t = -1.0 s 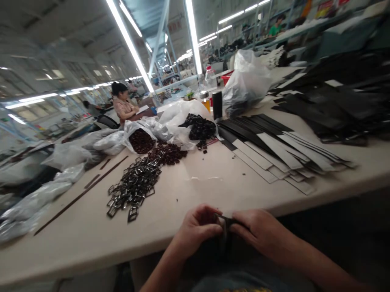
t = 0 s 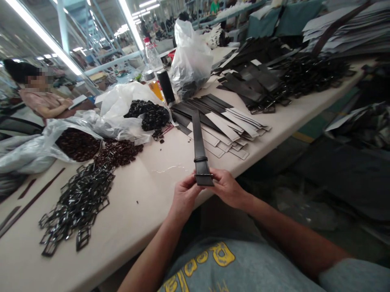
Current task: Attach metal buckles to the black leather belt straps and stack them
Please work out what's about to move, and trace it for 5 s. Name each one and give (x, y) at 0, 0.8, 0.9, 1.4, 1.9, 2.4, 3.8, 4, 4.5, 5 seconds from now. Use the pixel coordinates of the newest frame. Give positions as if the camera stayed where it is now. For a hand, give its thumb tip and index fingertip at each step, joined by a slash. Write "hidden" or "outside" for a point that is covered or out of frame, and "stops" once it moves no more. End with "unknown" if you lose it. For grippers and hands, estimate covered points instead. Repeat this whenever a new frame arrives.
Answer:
black leather belt strap: (199, 148) (201, 139) (206, 132) (201, 137) (201, 135) (202, 136) (200, 138) (198, 137) (192, 135) (194, 135)
rectangular metal buckle: (204, 176) (213, 166) (218, 165) (215, 168) (214, 164) (214, 165) (212, 165) (211, 163) (200, 160) (202, 159)
small black keeper loop: (200, 160) (207, 147) (213, 146) (209, 150) (209, 149) (209, 150) (207, 151) (205, 150) (196, 150) (199, 148)
small black keeper loop: hidden hidden hidden hidden hidden hidden (155, 137) (162, 144) (188, 158) (194, 161)
left hand: (207, 181)/(207, 180) (166, 181)/(169, 180) (128, 190)/(131, 191) (82, 232)/(83, 229) (105, 179)/(104, 176) (124, 160)/(121, 155) (156, 140)/(157, 141) (163, 143)/(163, 146) (192, 164)/(185, 155) (191, 163)/(188, 160)
right hand: (200, 181)/(194, 178) (206, 160)/(204, 162) (209, 159)/(209, 160) (206, 162)/(206, 166) (208, 162)/(207, 162) (208, 162)/(206, 164) (209, 164)/(205, 166) (206, 161)/(203, 165) (197, 163)/(197, 167) (200, 158)/(195, 163)

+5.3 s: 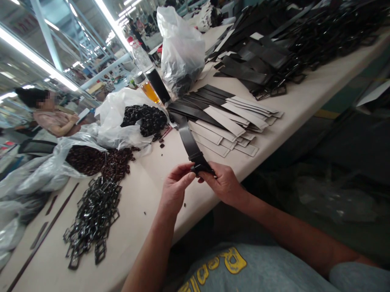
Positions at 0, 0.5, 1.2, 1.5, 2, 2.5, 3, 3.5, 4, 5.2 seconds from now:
black leather belt strap: (190, 143) (185, 142) (186, 147) (190, 141) (189, 140) (177, 152) (177, 168) (242, 37) (245, 62) hidden
rectangular metal buckle: (202, 169) (200, 167) (201, 172) (206, 167) (207, 167) (210, 173) (210, 186) (279, 60) hidden hidden
small black keeper loop: (194, 169) (194, 167) (197, 165) (199, 165) (202, 163) hidden hidden hidden hidden hidden
left hand: (195, 174)/(192, 166) (195, 175)/(187, 162) (205, 178)/(207, 170) (206, 178)/(210, 165) (200, 169)/(188, 163) (195, 160)/(197, 158) (205, 179)/(210, 170) unknown
right hand: (198, 172)/(199, 174) (198, 174)/(200, 178) (201, 178)/(198, 179) (203, 173)/(202, 175) (204, 167)/(203, 173) (203, 171)/(206, 180) (206, 184)/(205, 187) (265, 41)/(265, 60) (222, 104)/(226, 100) (231, 178)/(220, 172)

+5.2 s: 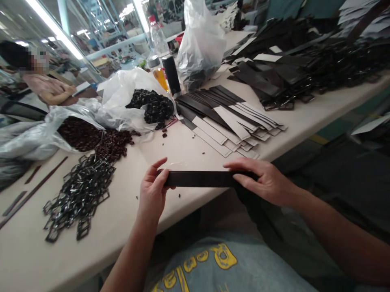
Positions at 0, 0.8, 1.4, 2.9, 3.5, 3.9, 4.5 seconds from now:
black leather belt strap: (207, 178) (206, 180) (225, 169) (241, 188) (216, 160) (206, 170) (202, 185)
small black keeper loop: hidden hidden hidden (164, 132) (178, 149) (187, 158) hidden
left hand: (170, 169)/(166, 160) (196, 181)/(199, 177) (205, 174)/(207, 181) (163, 133)/(163, 135) (175, 147)/(173, 148) (189, 160)/(187, 155) (195, 185)/(202, 174)
right hand: (233, 176)/(222, 169) (199, 179)/(200, 181) (217, 165)/(217, 169) (225, 155)/(225, 154) (207, 157)/(207, 159) (198, 167)/(199, 170) (197, 188)/(191, 190)

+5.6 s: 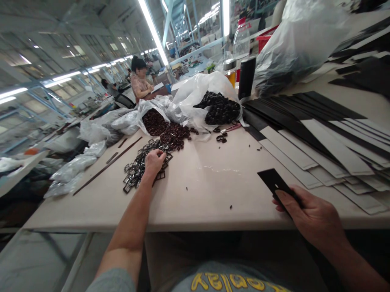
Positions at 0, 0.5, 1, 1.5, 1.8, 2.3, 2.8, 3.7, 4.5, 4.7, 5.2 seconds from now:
black leather belt strap: (292, 207) (298, 214) (260, 205) (256, 220) (255, 218) (259, 211) (259, 218) (259, 216) (272, 234) (287, 248) (347, 273)
rectangular metal buckle: (163, 156) (189, 162) (234, 199) (243, 213) (246, 209) (245, 201) (239, 201) (247, 204) (260, 220) (266, 238) (283, 217)
left hand: (165, 154)/(164, 155) (184, 158)/(183, 161) (230, 192)/(230, 191) (245, 201)/(239, 204) (250, 203)/(242, 204) (246, 206)/(240, 198) (237, 195)/(230, 188) (237, 196)/(234, 194) (258, 242)/(260, 213) (262, 240)/(258, 235) (316, 274)/(321, 290)
right hand: (277, 190)/(276, 197) (276, 194)/(273, 203) (251, 204)/(244, 206) (248, 223)/(246, 230) (244, 221)/(248, 230) (244, 208)/(246, 218) (251, 218)/(252, 228) (247, 213)/(254, 230) (261, 232)/(261, 241) (273, 256)/(283, 261) (327, 253)/(365, 276)

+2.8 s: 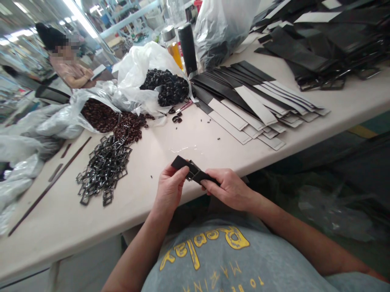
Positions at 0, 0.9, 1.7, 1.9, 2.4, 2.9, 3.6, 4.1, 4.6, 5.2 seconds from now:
black leather belt strap: (208, 179) (208, 178) (215, 189) (226, 196) (257, 200) (231, 113) (231, 105) (225, 103) (219, 106) (220, 110)
rectangular metal buckle: (192, 171) (199, 172) (207, 181) (212, 193) (222, 172) (231, 152) (232, 144) (235, 142) (228, 142) (225, 142)
small black keeper loop: hidden hidden hidden hidden hidden (227, 129) (230, 119) (227, 119) (221, 122) (216, 127)
small black keeper loop: hidden hidden hidden hidden hidden hidden hidden (175, 117) (191, 121) (216, 136)
left hand: (187, 167)/(183, 163) (190, 168)/(189, 167) (203, 198)/(207, 175) (207, 196)/(207, 194) (240, 204)/(244, 213) (236, 156)/(232, 159) (236, 157)/(234, 155) (177, 122)/(179, 118) (191, 120)/(189, 120) (218, 134)/(216, 133)
right hand: (203, 182)/(206, 190) (198, 179)/(206, 190) (209, 190)/(211, 196) (218, 204)/(226, 204) (234, 187)/(254, 193) (226, 160)/(219, 158) (229, 140)/(223, 140) (229, 136)/(225, 140) (222, 141)/(222, 143) (219, 146)/(224, 152)

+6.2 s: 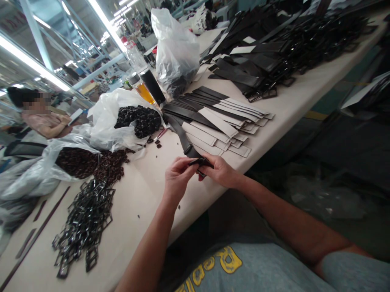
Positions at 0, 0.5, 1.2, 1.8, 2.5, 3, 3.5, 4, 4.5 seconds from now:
black leather belt strap: (186, 144) (183, 139) (159, 139) (174, 144) (236, 48) (220, 74) (220, 74) hidden hidden
rectangular metal buckle: (200, 163) (205, 163) (202, 165) (209, 170) (261, 73) hidden hidden hidden hidden
small brown keeper loop: hidden hidden hidden hidden (157, 147) (157, 147) (154, 145) (149, 152) (108, 207)
left hand: (200, 166)/(197, 162) (180, 151)/(187, 155) (196, 157)/(198, 154) (201, 167)/(203, 155) (156, 182)/(150, 169) (156, 182)/(156, 172) (159, 184)/(158, 173) (163, 183)/(167, 176) (171, 182)/(175, 179)
right hand: (195, 169)/(198, 167) (200, 163)/(200, 166) (194, 166)/(198, 168) (205, 164)/(201, 168) (251, 65)/(251, 72) (182, 131)/(176, 127) (157, 146)/(157, 144) (152, 151)/(152, 153) (107, 173)/(105, 171)

